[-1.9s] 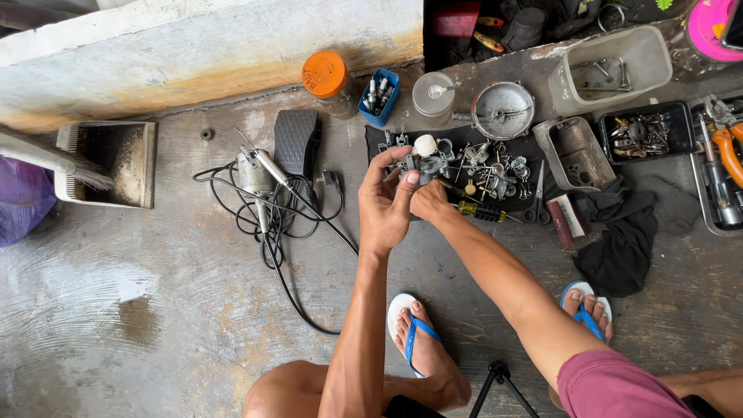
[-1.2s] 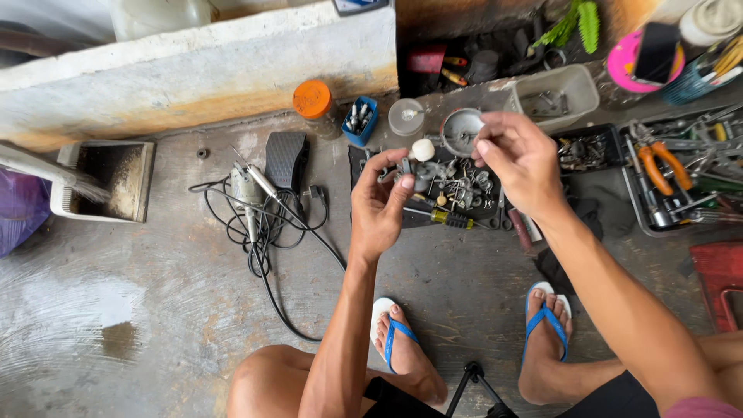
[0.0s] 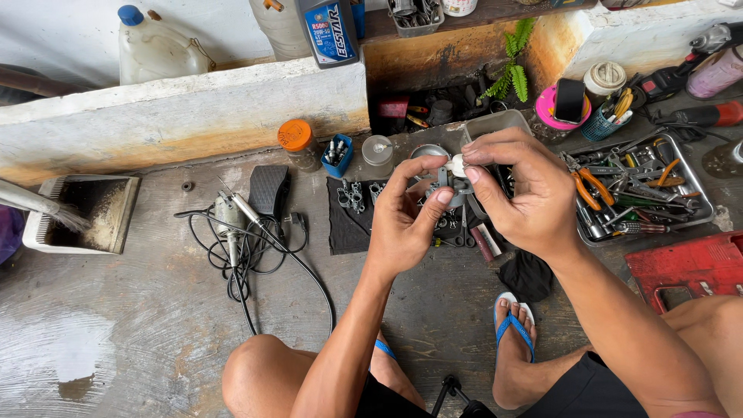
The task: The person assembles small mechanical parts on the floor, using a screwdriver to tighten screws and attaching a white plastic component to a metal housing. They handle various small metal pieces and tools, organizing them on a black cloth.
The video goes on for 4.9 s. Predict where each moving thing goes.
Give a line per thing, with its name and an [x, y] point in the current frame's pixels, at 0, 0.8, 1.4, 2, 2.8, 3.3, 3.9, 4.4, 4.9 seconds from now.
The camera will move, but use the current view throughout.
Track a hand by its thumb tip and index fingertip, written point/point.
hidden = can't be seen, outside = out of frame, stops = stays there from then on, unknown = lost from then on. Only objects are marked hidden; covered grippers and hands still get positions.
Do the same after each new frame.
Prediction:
white plastic float: [460, 166] [458, 161] [464, 162] [469, 164] [470, 167] [475, 172] [479, 178] [473, 181] [475, 184]
thin metal hinge pin: hidden hidden [453, 184] [460, 185] [462, 194] [461, 197] [461, 193] [451, 193] [451, 196]
left hand: [447, 188]/[441, 157] [449, 188]/[445, 159] [455, 189]/[448, 161] [460, 196]/[457, 170] [454, 202]/[458, 179] [451, 205]/[457, 183] [460, 203]/[456, 176] [453, 202]/[438, 173] [455, 210]/[440, 173]
right hand: [469, 164]/[470, 160] [459, 169]/[459, 174] [459, 173]/[454, 176] [470, 187]/[469, 181] [469, 196]/[474, 181] [469, 203]/[471, 173] [475, 193]/[469, 173] [472, 191]/[469, 171] [473, 195]/[477, 178]

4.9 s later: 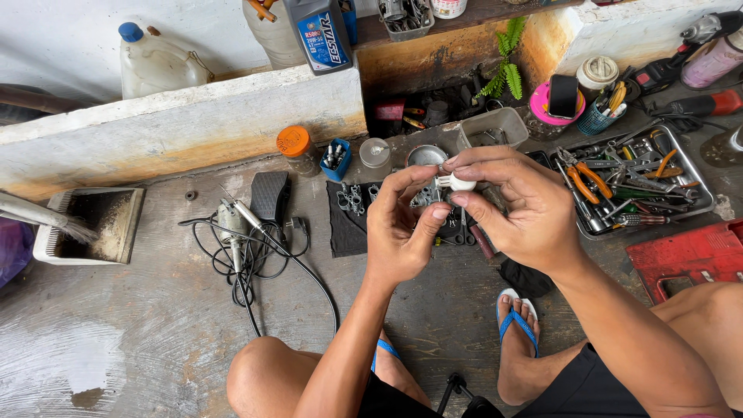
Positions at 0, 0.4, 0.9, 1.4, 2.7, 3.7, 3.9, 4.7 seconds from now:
grey metal carburetor housing: [442, 193] [440, 195] [437, 197] [438, 197] [435, 193] [435, 201] stops
white plastic float: [461, 181] [463, 186] [462, 188] [462, 190] [464, 187] [466, 190] [469, 193] [468, 199]
thin metal hinge pin: [440, 194] [442, 198] [440, 200] [440, 200] [439, 199] [440, 206] [443, 210] [444, 213]
left hand: [444, 207]/[429, 173] [444, 209]/[433, 178] [443, 210]/[436, 181] [441, 214]/[435, 176] [436, 212]/[428, 179] [441, 217]/[444, 181] [441, 221]/[443, 184] [440, 220]/[446, 188]
right hand: [459, 192]/[461, 176] [457, 195]/[464, 181] [457, 200]/[466, 191] [457, 200]/[466, 188] [459, 200]/[464, 186] [465, 203]/[462, 190] [470, 204]/[467, 192] [469, 209]/[471, 198]

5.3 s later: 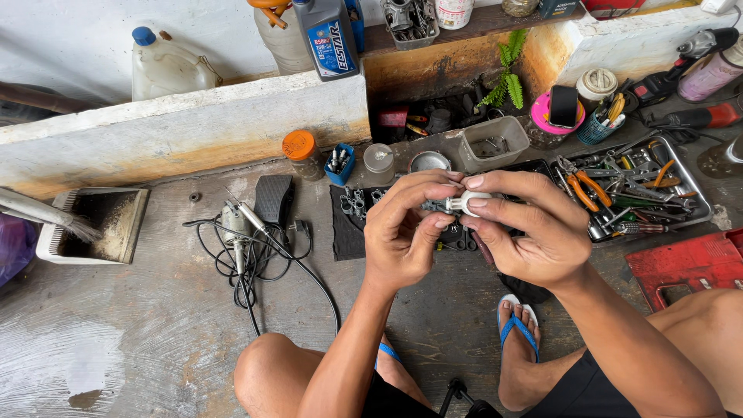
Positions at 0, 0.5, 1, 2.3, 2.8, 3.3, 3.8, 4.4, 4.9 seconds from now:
grey metal carburetor housing: [439, 207] [437, 205] [438, 204] [443, 191] [443, 189] [440, 192] [440, 187] [442, 192] [444, 193]
white plastic float: [474, 203] [472, 200] [472, 199] [453, 178] [449, 170] [447, 173] [451, 168] [452, 173] [457, 175]
left hand: [447, 212]/[452, 193] [445, 213]/[450, 189] [446, 212]/[452, 187] [428, 184]/[433, 166] [428, 179]/[430, 164] [422, 177]/[428, 164] [424, 178]/[430, 158] [425, 184]/[430, 163] [430, 186]/[438, 165]
right hand: [474, 215]/[474, 202] [471, 212]/[473, 199] [473, 209]/[473, 196] [461, 195]/[458, 164] [461, 185]/[456, 156] [458, 189]/[456, 157] [462, 187]/[463, 153] [464, 192]/[468, 168] [462, 194]/[468, 161]

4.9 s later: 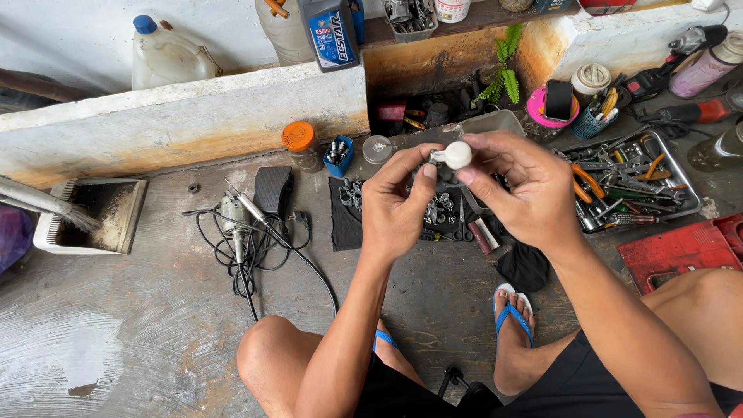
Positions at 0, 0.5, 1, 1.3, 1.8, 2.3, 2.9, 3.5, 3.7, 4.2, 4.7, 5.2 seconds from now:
grey metal carburetor housing: [445, 172] [445, 174] [461, 178] [476, 158] [500, 129] [530, 147] [547, 146] [511, 136] [496, 135] [496, 137] [500, 141] [488, 139]
white plastic float: [457, 154] [456, 159] [472, 159] [488, 133] [516, 105] [545, 114] [558, 118] [514, 165] [504, 171] [500, 164] [499, 173] [496, 170]
left hand: [431, 165]/[439, 145] [429, 165]/[438, 147] [442, 171]/[448, 154] [468, 141]/[472, 123] [476, 124]/[483, 105] [497, 142]/[514, 125] [521, 162]/[532, 122] [488, 145]/[491, 126] [476, 141]/[476, 131] [476, 140]/[474, 126] [479, 146]/[479, 131] [467, 143]/[469, 132]
right hand: [462, 173]/[468, 140] [458, 186]/[467, 139] [479, 177]/[474, 147] [495, 174]/[485, 145] [525, 120]/[515, 126] [555, 138]/[543, 141] [573, 136]/[557, 145] [541, 134]/[533, 119] [532, 138]/[525, 106] [499, 165]/[516, 116] [498, 164]/[489, 154] [506, 186]/[491, 164]

